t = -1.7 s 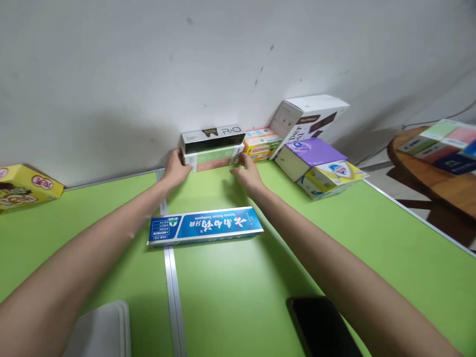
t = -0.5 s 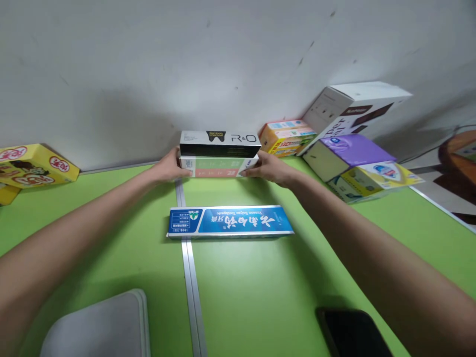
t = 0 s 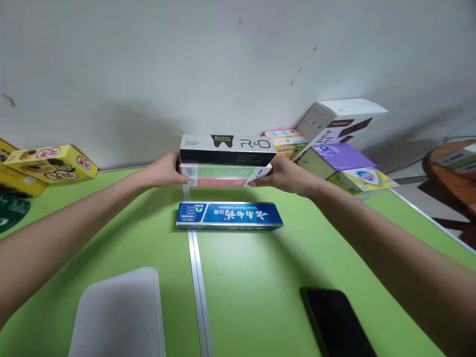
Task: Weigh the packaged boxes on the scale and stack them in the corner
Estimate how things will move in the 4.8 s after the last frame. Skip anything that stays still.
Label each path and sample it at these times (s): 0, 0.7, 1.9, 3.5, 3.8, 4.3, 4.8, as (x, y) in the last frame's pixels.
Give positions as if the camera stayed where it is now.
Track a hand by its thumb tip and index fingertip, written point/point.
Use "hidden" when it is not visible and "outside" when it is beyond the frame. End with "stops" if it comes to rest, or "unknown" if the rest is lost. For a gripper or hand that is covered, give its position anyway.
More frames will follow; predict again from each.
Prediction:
stack of black, green and pink toothpaste boxes: (226, 162) (227, 193) (226, 133) (238, 137) stops
blue toothpaste box: (229, 215) (229, 215) (230, 161) (225, 164) stops
yellow cream puff snack box: (54, 164) (54, 164) (54, 164) (54, 164) (54, 164) (69, 167) (95, 183)
right hand: (249, 187)/(248, 175) (262, 224)/(258, 205) (257, 160)/(256, 165) (173, 299)/(165, 320) (43, 309)/(43, 315) (70, 182)/(60, 161) (86, 189)/(83, 173)

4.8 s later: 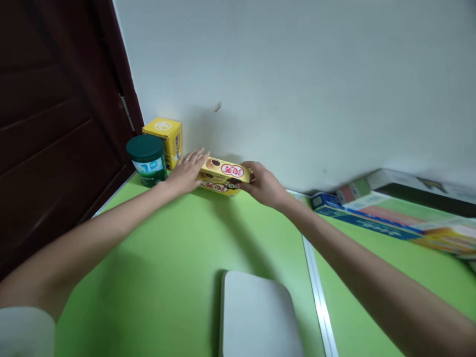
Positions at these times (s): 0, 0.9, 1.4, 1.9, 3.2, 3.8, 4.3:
yellow cream puff snack box: (222, 177) (231, 288) outside outside outside outside outside
left hand: (201, 181)/(210, 158) (223, 332)/(224, 275) outside/(450, 291) (459, 255)/(457, 228) (433, 164)/(440, 154) (445, 168)/(428, 162) (417, 171)/(415, 160)
right hand: (237, 185)/(236, 170) outside/(325, 300) outside outside outside outside outside

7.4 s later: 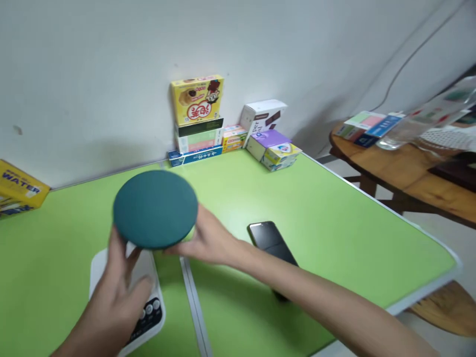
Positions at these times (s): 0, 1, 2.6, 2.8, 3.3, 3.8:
green lidded jar: (156, 218) (249, 139) hidden hidden (254, 140) (254, 140)
yellow COME ON cube box: (21, 189) hidden outside outside outside (52, 294)
left hand: (148, 260)/(119, 213) (241, 159)/(242, 141) unknown
right hand: (161, 255)/(164, 187) (248, 164)/(257, 145) (8, 210)/(14, 188) (17, 212)/(13, 194) (61, 253)/(40, 220) (138, 328)/(118, 255)

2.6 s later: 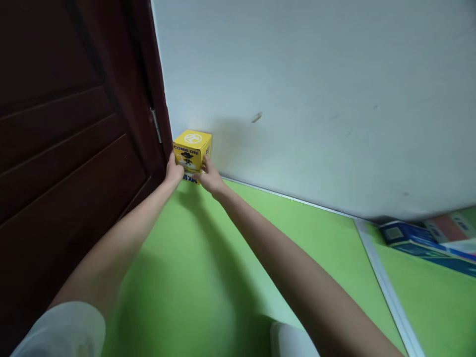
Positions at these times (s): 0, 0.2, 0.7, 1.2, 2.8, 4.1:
yellow COME ON cube box: (192, 156) (198, 162) (367, 341) hidden hidden hidden
white digital kitchen scale: (292, 343) (292, 343) (292, 343) (292, 343) (292, 343) outside
right hand: (193, 175)/(199, 154) (202, 184)/(202, 162) outside/(333, 286) unknown

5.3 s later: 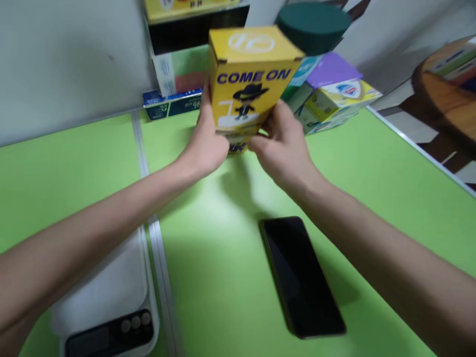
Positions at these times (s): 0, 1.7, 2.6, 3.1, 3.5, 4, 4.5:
green lidded jar: (306, 48) (306, 48) (306, 48) (306, 48) (306, 48) (278, 73) (270, 83)
yellow COME ON cube box: (249, 87) outside outside outside stops
left hand: (229, 131)/(214, 67) outside outside outside (89, 345)/(122, 320) (230, 92)/(245, 31) unknown

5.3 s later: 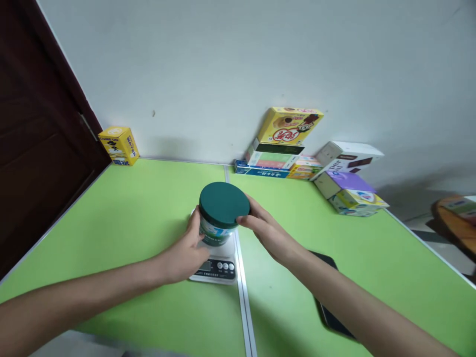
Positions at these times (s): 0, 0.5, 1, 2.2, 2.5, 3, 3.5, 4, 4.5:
yellow cream puff snack box: (289, 127) (289, 127) (289, 127) (289, 127) (289, 127) (289, 127) (274, 145) (218, 219) (228, 211)
green lidded jar: (222, 213) (231, 210) (168, 164) (140, 147) stops
left hand: (213, 251)/(200, 203) (212, 264)/(200, 213) (162, 191)/(150, 165) (159, 189)/(165, 178) (204, 244)/(205, 245) (278, 149)/(275, 123) (262, 165)/(255, 130) (195, 258)/(181, 212) unknown
right hand: (236, 216)/(227, 190) (216, 235)/(221, 206) (155, 177)/(166, 162) (158, 174)/(159, 176) (208, 240)/(219, 243) (310, 148)/(314, 133) (319, 169)/(313, 138) (263, 266)/(255, 222) (225, 216)/(224, 210)

